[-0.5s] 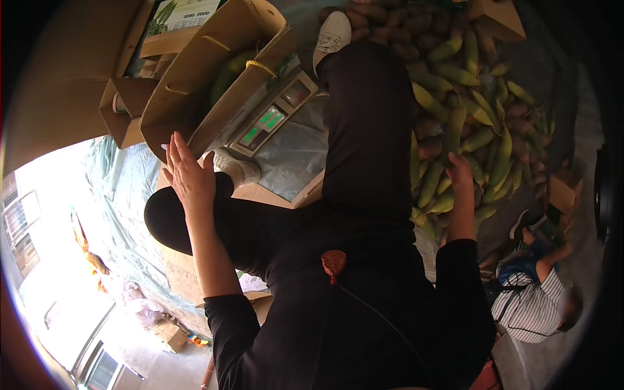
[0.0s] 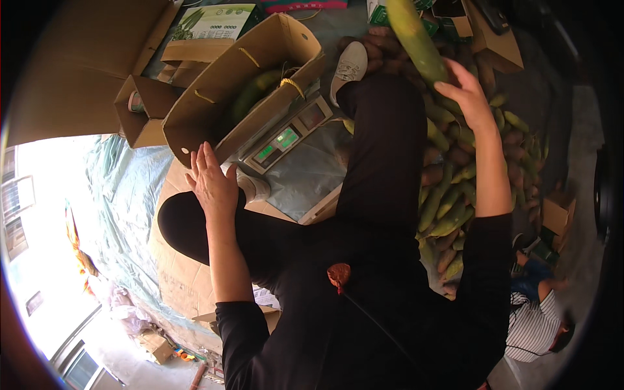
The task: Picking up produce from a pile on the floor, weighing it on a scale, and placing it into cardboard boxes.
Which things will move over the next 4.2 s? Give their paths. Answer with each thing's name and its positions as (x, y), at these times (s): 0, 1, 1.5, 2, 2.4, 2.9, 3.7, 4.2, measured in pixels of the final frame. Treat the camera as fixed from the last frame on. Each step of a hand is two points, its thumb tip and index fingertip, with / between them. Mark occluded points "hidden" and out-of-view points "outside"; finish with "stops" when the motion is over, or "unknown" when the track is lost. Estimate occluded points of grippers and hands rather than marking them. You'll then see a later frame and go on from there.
left hand: (229, 168)/(205, 144) (222, 156)/(201, 136) (210, 145)/(193, 132) (211, 149)/(194, 136) (213, 148)/(197, 135) (214, 149)/(196, 137) (173, 152)/(159, 140) (177, 145)/(183, 144)
right hand: (437, 84)/(434, 60) (445, 160)/(448, 155) (431, 229)/(431, 230) (428, 225)/(426, 226) (436, 226)/(435, 227) (454, 216)/(454, 218) (445, 141)/(443, 145) (318, 29)/(321, 22)

